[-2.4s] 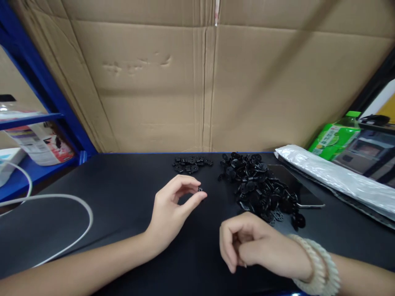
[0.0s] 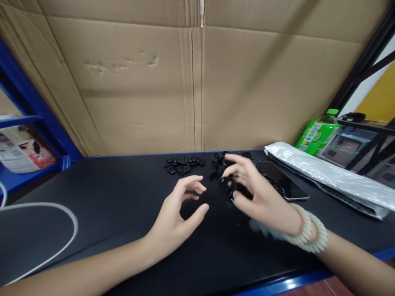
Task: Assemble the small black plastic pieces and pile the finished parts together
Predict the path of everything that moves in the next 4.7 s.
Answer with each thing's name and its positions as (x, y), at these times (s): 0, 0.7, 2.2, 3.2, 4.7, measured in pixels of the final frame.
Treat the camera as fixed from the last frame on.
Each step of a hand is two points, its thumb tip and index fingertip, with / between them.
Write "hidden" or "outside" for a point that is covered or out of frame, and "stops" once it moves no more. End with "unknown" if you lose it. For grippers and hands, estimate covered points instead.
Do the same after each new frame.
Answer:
small black plastic disc clip: hidden hidden (214, 215) (211, 232) (214, 217)
left hand: (203, 205)/(203, 180) (195, 196)/(190, 174) (209, 239)/(219, 235) (219, 240)/(222, 228) (213, 229)/(224, 229)
right hand: (235, 195)/(225, 158) (238, 174)/(230, 202) (213, 221)/(210, 219) (210, 237)/(202, 217) (219, 233)/(206, 207)

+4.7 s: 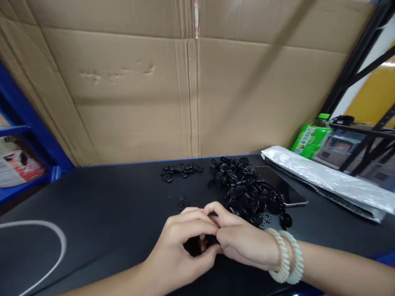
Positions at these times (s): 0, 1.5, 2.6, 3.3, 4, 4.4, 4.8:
small black plastic disc clip: (183, 202) (181, 203) (208, 223) (210, 230) (210, 248) (210, 250) (210, 251)
left hand: (212, 243)/(224, 243) (189, 208)/(189, 194) (209, 233)/(209, 217) (212, 236)/(220, 228) (213, 252)/(216, 251) (211, 253)/(219, 251) (209, 253)/(219, 251)
right hand: (219, 248)/(205, 219) (239, 181)/(230, 179) (208, 240)/(208, 225) (215, 243)/(203, 219) (223, 254)/(205, 227) (223, 256)/(205, 230) (221, 259)/(203, 231)

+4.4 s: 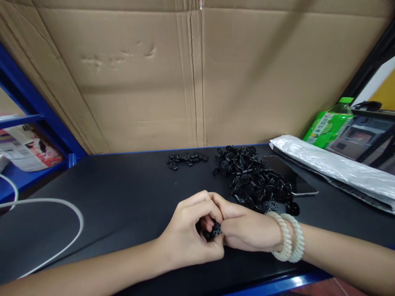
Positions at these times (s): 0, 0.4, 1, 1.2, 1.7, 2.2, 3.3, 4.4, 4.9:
small black plastic disc clip: (214, 230) (214, 231) (212, 213) (212, 213) (213, 217) (215, 220) (212, 193) hidden hidden
left hand: (215, 233)/(223, 232) (213, 233)/(223, 232) (209, 223)/(220, 204) (211, 226)/(223, 206) (214, 222)/(226, 212) (217, 223)/(229, 221) (202, 194)/(206, 186) (205, 196)/(209, 193) (205, 199)/(210, 196)
right hand: (226, 236)/(210, 213) (225, 239)/(208, 213) (222, 215)/(202, 195) (217, 217)/(201, 195) (218, 223)/(199, 197) (215, 225)/(196, 195) (222, 211)/(214, 175) (280, 172)/(279, 155) (281, 175)/(284, 158)

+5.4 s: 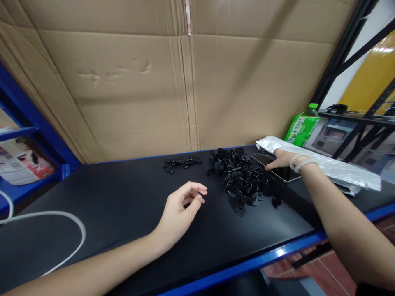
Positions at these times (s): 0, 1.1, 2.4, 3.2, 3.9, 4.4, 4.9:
small black plastic disc clip: hidden hidden (205, 203) (210, 203) (209, 190) hidden hidden
left hand: (202, 197)/(206, 193) (193, 185)/(194, 179) (213, 207)/(216, 204) (205, 201)/(211, 199) (201, 191)/(199, 192) (198, 194)/(199, 179) (198, 194)/(193, 168)
right hand: (267, 161)/(271, 158) (205, 205)/(205, 209) (211, 208)/(192, 197) (214, 210)/(197, 198) (217, 194)/(204, 185) (237, 157)/(225, 148) (218, 222)/(199, 222)

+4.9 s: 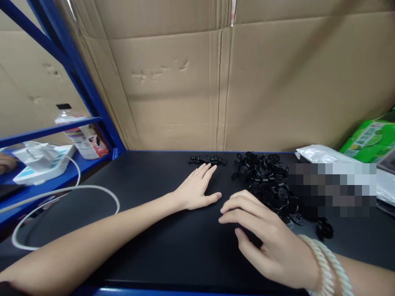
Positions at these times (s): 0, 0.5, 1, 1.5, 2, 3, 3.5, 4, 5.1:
small black plastic disc clip: hidden (208, 183) (231, 199) (233, 208) (236, 217) hidden hidden hidden hidden
left hand: (221, 196)/(218, 168) (216, 189)/(219, 178) (231, 208)/(240, 197) (233, 215)/(241, 208) (237, 225)/(244, 220) (226, 194)/(228, 189) (223, 196)/(223, 181) (220, 193)/(229, 184) (233, 209)/(235, 204)
right hand: (243, 235)/(222, 230) (239, 239)/(221, 236) (232, 201)/(224, 199) (235, 213)/(227, 204) (245, 228)/(231, 212) (269, 172)/(257, 149) (244, 239)/(218, 219) (240, 239)/(221, 239) (236, 196)/(229, 190)

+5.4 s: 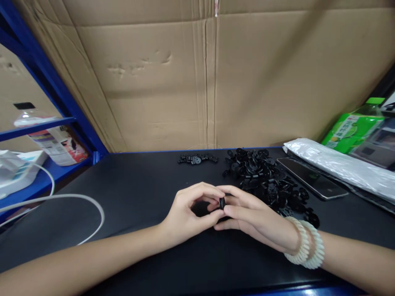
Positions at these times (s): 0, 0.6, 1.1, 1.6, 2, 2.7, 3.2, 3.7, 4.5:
small black plastic disc clip: (222, 203) (223, 213) (223, 217) (227, 204) hidden hidden hidden hidden hidden
small black plastic disc clip: hidden hidden hidden hidden hidden hidden hidden (202, 188) (218, 197)
left hand: (223, 213)/(226, 201) (227, 218)/(236, 214) (225, 222)/(233, 216) (214, 199)/(220, 194) (217, 210)/(224, 209) (209, 190)/(208, 172) (208, 190)/(209, 173) (210, 192)/(211, 188) (223, 204)/(227, 192)
right hand: (223, 207)/(214, 193) (225, 224)/(209, 202) (231, 230)/(215, 208) (235, 220)/(212, 184) (259, 183)/(236, 176) (244, 232)/(222, 249) (235, 232)/(217, 246) (219, 213)/(219, 227) (240, 226)/(237, 226)

